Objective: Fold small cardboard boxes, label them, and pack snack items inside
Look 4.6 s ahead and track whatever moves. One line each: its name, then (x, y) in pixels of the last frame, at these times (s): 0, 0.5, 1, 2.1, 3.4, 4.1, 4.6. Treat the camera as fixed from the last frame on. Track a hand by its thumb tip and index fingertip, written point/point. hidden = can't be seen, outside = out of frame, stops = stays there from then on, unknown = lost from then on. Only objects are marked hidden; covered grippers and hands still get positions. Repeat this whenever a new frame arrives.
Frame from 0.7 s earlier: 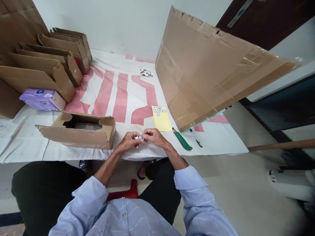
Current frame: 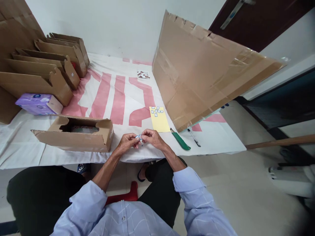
small cluster of blue-edged labels: (139, 138) (138, 137) (138, 138) (138, 136) (163, 110) (161, 111) hidden
left hand: (142, 139)/(139, 141) (142, 137)/(139, 140) (142, 137)/(140, 141) (142, 141)/(141, 133) (144, 143)/(144, 138) stops
right hand: (140, 137)/(142, 137) (161, 116)/(161, 119) (164, 116)/(164, 116) (137, 138)/(137, 137) (162, 109)/(162, 110) (162, 111)/(161, 112) (157, 102)/(158, 103)

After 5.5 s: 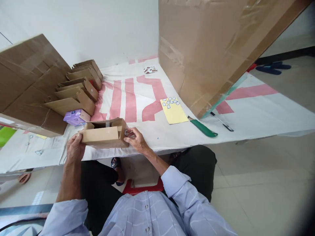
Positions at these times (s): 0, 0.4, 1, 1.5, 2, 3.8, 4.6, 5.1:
small open cardboard box: (104, 134) (105, 133) (105, 133) (101, 136) (100, 136) hidden (109, 137) (118, 126)
blue-edged white label: hidden hidden hidden (119, 137) (119, 137) (166, 110) hidden hidden
right hand: (123, 139)/(126, 132) (125, 135)/(126, 135) (124, 133)/(126, 134) (121, 137)/(119, 131) (119, 138)/(118, 136) (168, 111)/(169, 111) (125, 143)/(126, 130) (121, 113)/(121, 110)

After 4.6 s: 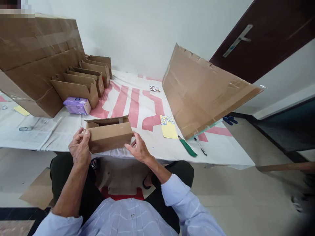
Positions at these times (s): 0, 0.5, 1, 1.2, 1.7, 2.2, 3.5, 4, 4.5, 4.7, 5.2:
small open cardboard box: (109, 134) (116, 127) (121, 129) (125, 130) (129, 129) (126, 128) (134, 126) stops
bunch of blue-edged labels: hidden hidden hidden hidden hidden hidden (10, 128) (10, 128) (24, 128) (39, 129) (117, 151)
left hand: (89, 131)/(89, 137) (94, 135)/(90, 124) (109, 126)/(108, 128) (113, 130)/(111, 126) (124, 134)/(120, 130) (127, 133)/(120, 130) (20, 136)/(21, 135) (33, 134)/(34, 127) (40, 128)/(42, 130) (58, 127)/(59, 132) (120, 146)/(119, 150)
right hand: (127, 144)/(130, 132) (130, 116)/(129, 112) (137, 138)/(137, 132) (136, 147)/(138, 139) (135, 148)/(137, 140) (136, 147)/(134, 144) unknown

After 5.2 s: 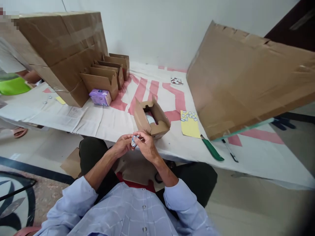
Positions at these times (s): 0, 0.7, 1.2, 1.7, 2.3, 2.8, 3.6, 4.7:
bunch of blue-edged labels: (134, 141) (160, 153) (188, 154) (192, 147) (190, 148) (191, 143) (198, 144) (198, 144)
blue-edged white label: hidden hidden hidden (194, 143) (193, 124) (190, 122) (194, 123) (194, 123)
left hand: (136, 138)/(135, 142) (153, 151)/(152, 147) (174, 152)/(169, 151) (178, 148)/(171, 148) (184, 152)/(177, 154) (185, 146)/(178, 148) (193, 153)/(184, 148) (194, 147)/(185, 148)
right hand: (134, 136)/(132, 135) (154, 147)/(152, 146) (175, 148)/(172, 149) (195, 141)/(192, 143) (193, 124)/(193, 126) (192, 124)/(190, 123) (189, 141)/(188, 144) (193, 141)/(192, 145)

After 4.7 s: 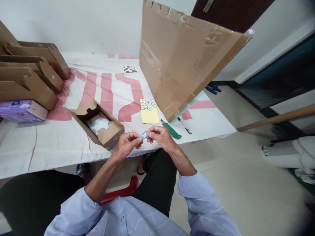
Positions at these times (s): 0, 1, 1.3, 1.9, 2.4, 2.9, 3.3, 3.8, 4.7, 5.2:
bunch of blue-edged labels: (142, 138) (140, 143) (139, 143) (133, 140) (138, 140) (155, 114) (155, 112) (154, 110) (155, 113) (155, 113)
blue-edged white label: (145, 135) (156, 111) stops
left hand: (146, 139)/(141, 141) (144, 143)/(140, 145) (142, 142)/(138, 145) (132, 142)/(134, 143) (136, 142)/(140, 143) (138, 150)/(141, 151) (137, 165)/(140, 166) (131, 206)/(127, 210) (117, 196)/(118, 198) (118, 192)/(119, 194)
right hand: (144, 132)/(147, 136) (157, 111)/(156, 113) (156, 111)/(155, 112) (139, 128)/(140, 137) (136, 138)/(140, 145) (158, 113)/(157, 116) (157, 114)/(157, 114) (154, 112)/(155, 112) unknown

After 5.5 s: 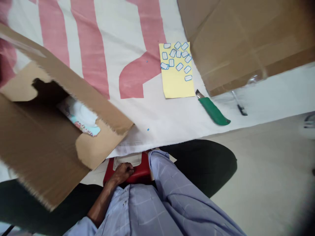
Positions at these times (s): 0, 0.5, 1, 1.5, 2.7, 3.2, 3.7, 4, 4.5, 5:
small open cardboard box: (62, 121) (62, 121) (62, 121) (62, 121) (62, 121) (62, 121) (82, 126) (83, 126) (81, 128) (74, 132)
blue-edged white label: hidden (115, 186) (116, 214) (147, 178) (177, 73) hidden hidden hidden hidden hidden
blue-edged white label: hidden hidden hidden hidden hidden (113, 149) (118, 150) (115, 151) (118, 156) (174, 80)
left hand: (131, 172)/(133, 173) (117, 187)/(112, 176) (113, 229)/(120, 205) (151, 194)/(146, 174) (103, 177)/(106, 172) (29, 159)/(50, 138) (41, 148)/(51, 142) (43, 148)/(50, 144) (42, 150)/(50, 147) (47, 151)/(53, 152)

